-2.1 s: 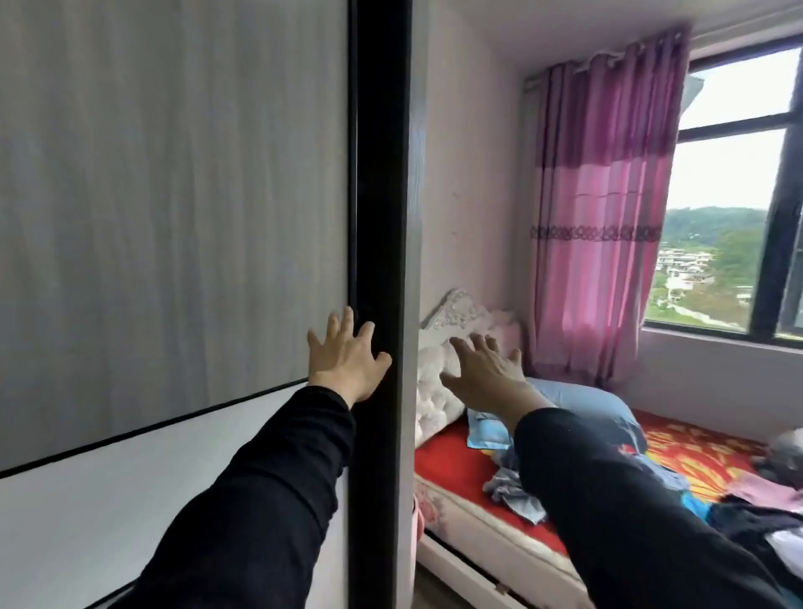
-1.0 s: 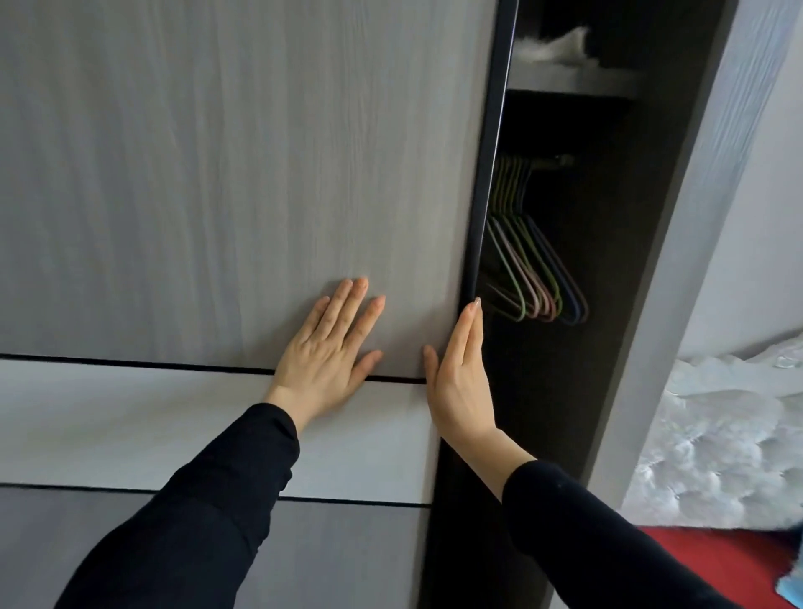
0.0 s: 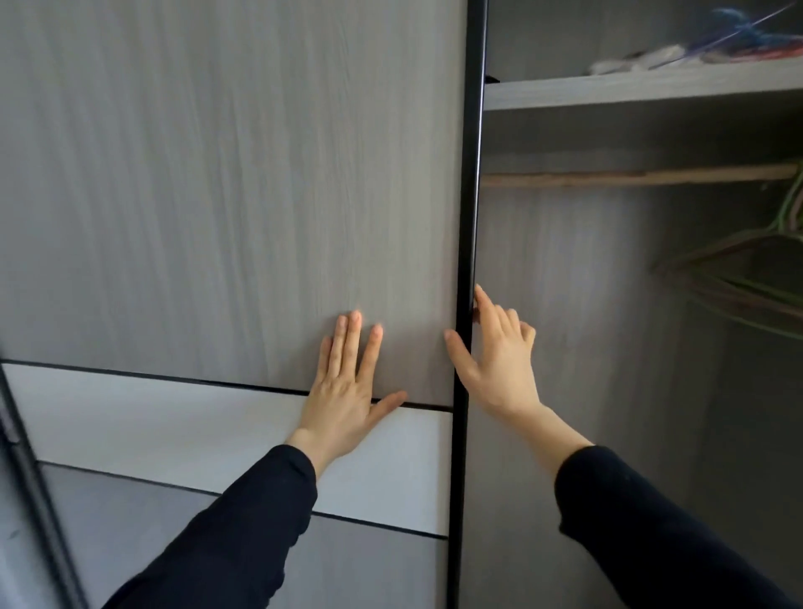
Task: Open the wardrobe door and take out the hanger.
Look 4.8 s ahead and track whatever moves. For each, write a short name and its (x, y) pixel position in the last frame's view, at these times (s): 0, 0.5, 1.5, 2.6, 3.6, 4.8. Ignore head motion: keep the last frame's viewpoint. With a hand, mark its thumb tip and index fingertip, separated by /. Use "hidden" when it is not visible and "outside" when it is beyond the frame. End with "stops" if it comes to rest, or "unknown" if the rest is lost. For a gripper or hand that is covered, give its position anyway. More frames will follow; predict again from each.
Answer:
gray sliding wardrobe door: (232, 301) (134, 292) (331, 246) hidden hidden hidden
green hanger: (768, 241) (768, 241) (768, 241) (751, 242) (700, 239) outside
left hand: (401, 387)/(370, 323) (303, 382)/(271, 320) (605, 303)/(607, 250) (674, 220)/(674, 174) (650, 203)/(679, 157) outside
right hand: (449, 328)/(472, 293) (337, 323)/(370, 341) (660, 312)/(676, 307) (786, 223)/(778, 223) (726, 238)/(717, 233) outside

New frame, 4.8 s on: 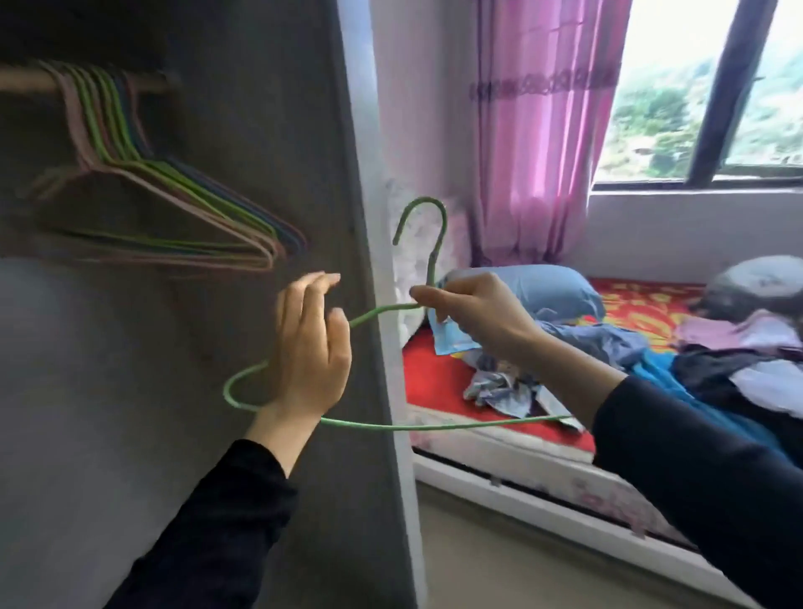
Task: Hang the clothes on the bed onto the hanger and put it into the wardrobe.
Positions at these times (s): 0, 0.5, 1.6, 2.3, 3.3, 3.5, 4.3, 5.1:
green hanger: (417, 308) outside outside outside outside outside outside outside
left hand: (331, 309)/(334, 279) (727, 357)/(728, 339) outside outside outside outside outside outside
right hand: (411, 288)/(442, 325) outside outside outside outside outside outside outside

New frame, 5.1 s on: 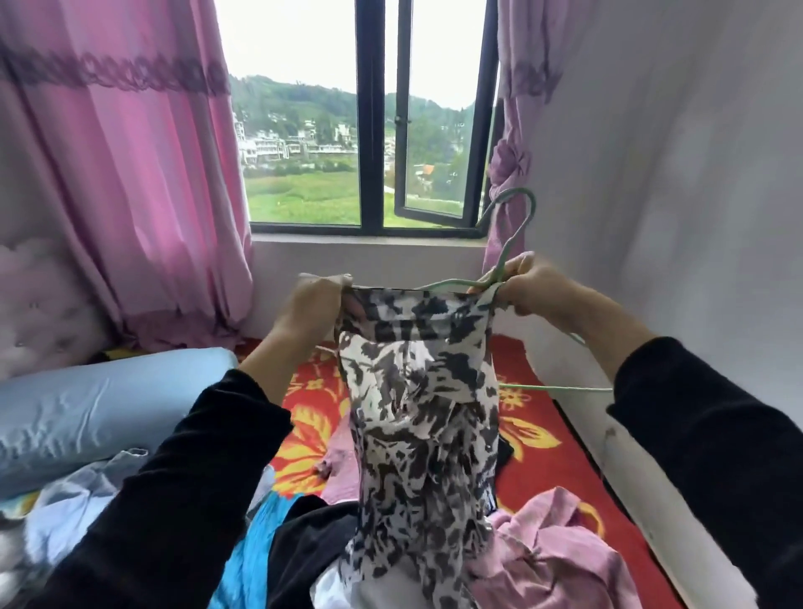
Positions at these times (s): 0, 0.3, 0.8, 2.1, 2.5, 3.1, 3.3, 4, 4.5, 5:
green hanger: (492, 286) (512, 268) (540, 276) (459, 301) (462, 255) (470, 250) (466, 257) (460, 216) (402, 215) (250, 121)
black and white patterned shirt: (420, 433) (431, 429) (409, 500) (450, 430) (464, 436) (469, 419) (480, 436) (458, 414) (424, 420) (349, 462)
left hand: (348, 287)/(370, 314) (380, 268)/(372, 305) (394, 338)/(389, 348) (345, 274)/(352, 281) (382, 280)/(380, 292) (391, 322)/(381, 327) (390, 359)/(391, 355) (460, 417)/(452, 425) (317, 229)/(310, 235) (69, 214)/(77, 208)
right hand: (486, 299)/(473, 297) (504, 282)/(491, 281) (550, 256)/(541, 278) (462, 290)/(471, 321) (457, 241)/(449, 259) (469, 240)/(468, 249) (471, 244)/(466, 256) (455, 199)/(452, 210) (401, 202)/(397, 210) (302, 158)/(325, 191)

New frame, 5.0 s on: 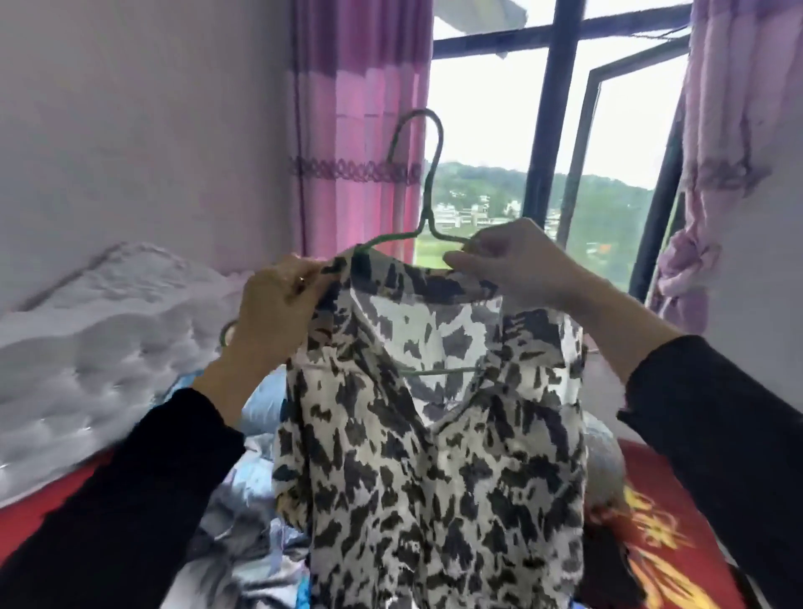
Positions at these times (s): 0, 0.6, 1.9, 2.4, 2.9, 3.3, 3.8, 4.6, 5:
green hanger: (424, 234) outside hidden hidden hidden hidden hidden hidden hidden
black and white patterned shirt: (433, 452) outside hidden hidden hidden hidden hidden hidden hidden
left hand: (332, 271)/(334, 268) outside unknown
right hand: (448, 255)/(458, 274) outside unknown

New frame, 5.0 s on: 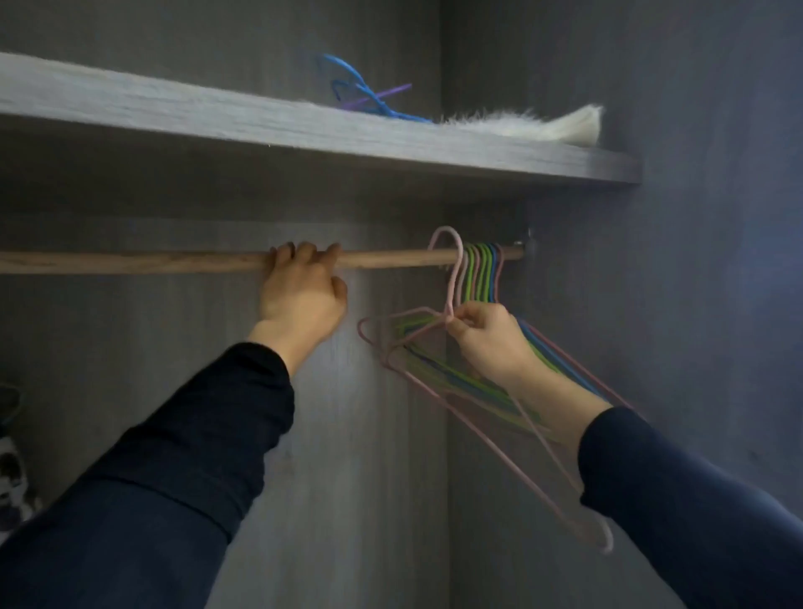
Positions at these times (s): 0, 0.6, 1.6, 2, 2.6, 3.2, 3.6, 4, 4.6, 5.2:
pink hanger: (452, 321) outside hidden hidden hidden hidden hidden hidden hidden hidden
left hand: (333, 272)/(329, 242) outside unknown
right hand: (448, 316)/(448, 333) outside unknown

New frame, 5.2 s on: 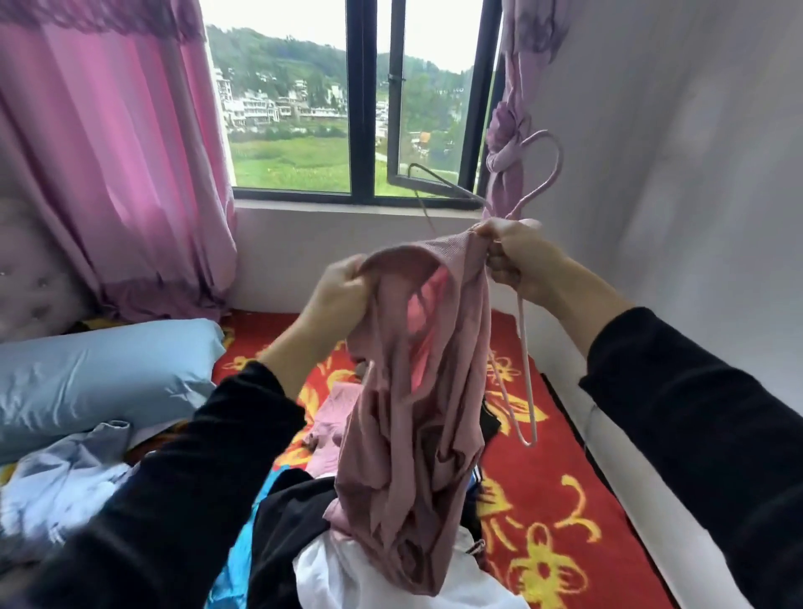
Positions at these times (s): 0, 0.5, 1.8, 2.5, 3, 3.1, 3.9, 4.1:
pink hanger: (512, 224) (574, 204) (525, 361) (486, 339) (457, 348) (455, 350) (418, 314) (397, 306)
pink button-up shirt: (414, 408) (433, 375) (396, 449) (409, 463) (417, 477) (413, 480) (417, 455) (404, 446)
left hand: (376, 276)/(396, 277) (428, 254)/(412, 258) (380, 251)/(376, 256) (415, 328)/(422, 310) (410, 340)/(416, 354) (406, 348)/(420, 360) (342, 320)/(341, 328) (314, 319)/(320, 319)
right hand: (477, 230)/(482, 232) (542, 192)/(560, 199) (524, 360)/(536, 389) (465, 336)/(476, 361) (442, 395)/(442, 392) (428, 391)/(439, 392) (486, 356)/(493, 355) (545, 356)/(529, 352)

